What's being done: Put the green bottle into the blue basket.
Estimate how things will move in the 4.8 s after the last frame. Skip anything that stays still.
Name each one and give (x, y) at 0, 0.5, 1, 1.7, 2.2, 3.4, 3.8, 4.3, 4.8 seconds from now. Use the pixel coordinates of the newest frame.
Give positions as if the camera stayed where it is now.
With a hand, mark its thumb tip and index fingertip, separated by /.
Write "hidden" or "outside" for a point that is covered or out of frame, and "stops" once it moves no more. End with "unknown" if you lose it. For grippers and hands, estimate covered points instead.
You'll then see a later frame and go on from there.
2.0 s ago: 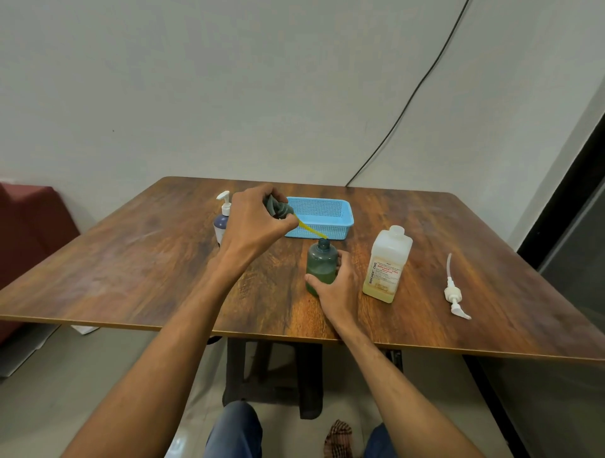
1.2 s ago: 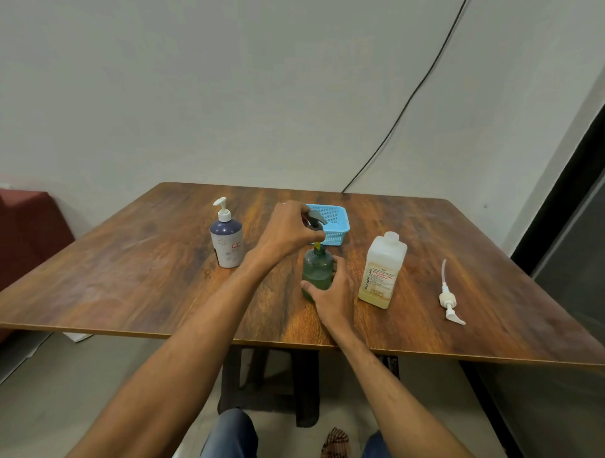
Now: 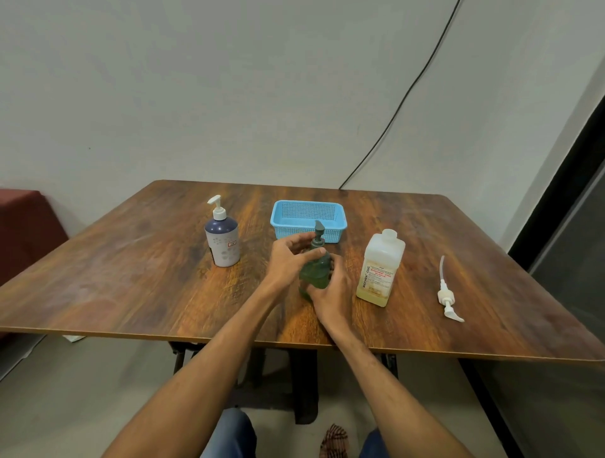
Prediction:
green bottle: (316, 272) (319, 271) (317, 271) (316, 271) (315, 272) (313, 274) (307, 240) (296, 192) (291, 211)
dark green pump head: (319, 233) (321, 236) (320, 235) (316, 235) (316, 235) (316, 236) (312, 206) (300, 162) (293, 188)
left hand: (323, 252)/(316, 237) (317, 249)/(317, 234) (319, 246)/(323, 234) (322, 250)/(313, 232) (321, 248)/(317, 234) (320, 257)/(315, 234) (279, 227)/(279, 209) (274, 200)/(269, 187) (272, 210)/(269, 197)
right hand: (303, 280)/(323, 257) (304, 279)/(322, 256) (300, 282)/(322, 256) (302, 280)/(321, 256) (299, 282)/(321, 255) (302, 281)/(319, 254) (291, 249)/(318, 223) (285, 199)/(304, 184) (283, 218)/(298, 204)

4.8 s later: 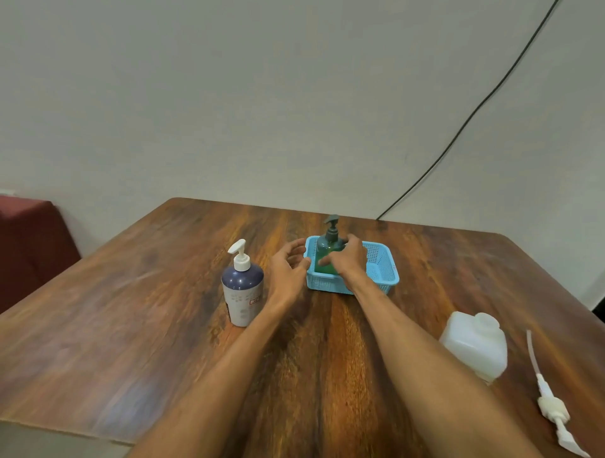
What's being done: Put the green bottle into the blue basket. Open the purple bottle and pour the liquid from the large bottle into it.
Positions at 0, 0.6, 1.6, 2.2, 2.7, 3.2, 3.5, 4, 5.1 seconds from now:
purple bottle: (243, 295) (243, 295) (261, 297) (338, 355) stops
white pump head with tube: (241, 256) (241, 256) (257, 258) (346, 316) (350, 317) (353, 321) (352, 321) (349, 320) (328, 252)
left hand: (307, 257)/(303, 238) (304, 274)/(302, 256) (270, 298)/(249, 262) (364, 369)/(335, 315) (355, 332)/(352, 312) (353, 334)/(359, 311) (378, 335)/(362, 306) (369, 337)/(354, 299) (350, 264)/(319, 239)
right hand: (318, 263)/(337, 244) (313, 269)/(321, 250) (250, 316)/(268, 275) (326, 375)/(350, 325) (326, 379)/(354, 326) (322, 379)/(354, 325) (323, 375)/(356, 320) (327, 376)/(356, 322) (322, 381)/(352, 326)

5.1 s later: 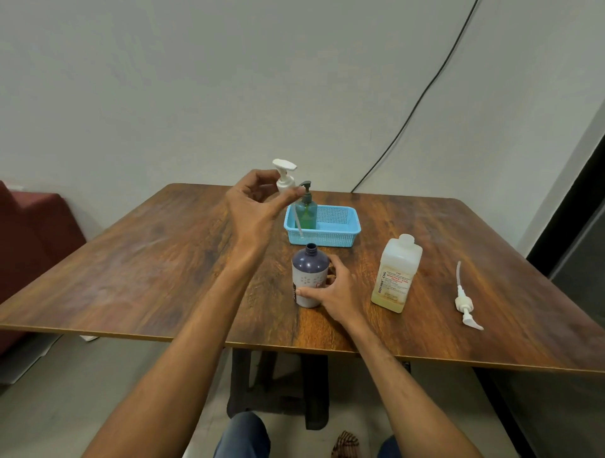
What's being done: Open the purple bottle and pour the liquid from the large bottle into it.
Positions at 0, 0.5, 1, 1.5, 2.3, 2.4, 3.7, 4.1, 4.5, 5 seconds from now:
white pump head with tube: (285, 181) (261, 246) (244, 282) (248, 284) (248, 291) stops
large translucent refill bottle: (396, 274) (396, 274) (396, 274) (396, 274) (397, 268) (397, 268) (363, 236) stops
left hand: (301, 191)/(283, 180) (268, 252)/(265, 239) (252, 283)/(254, 276) (261, 288)/(251, 269) (334, 286)/(305, 245) (332, 284)/(306, 246) (335, 280)/(317, 239) (333, 280)/(314, 239) stops
right hand: (297, 290)/(318, 255) (296, 290)/(319, 254) (297, 290)/(320, 256) (296, 288)/(321, 254) (374, 269)/(414, 248) (376, 272)/(428, 247) (377, 255)/(374, 216) (378, 253)/(369, 214) (373, 261)/(366, 218) (379, 257)/(365, 217)

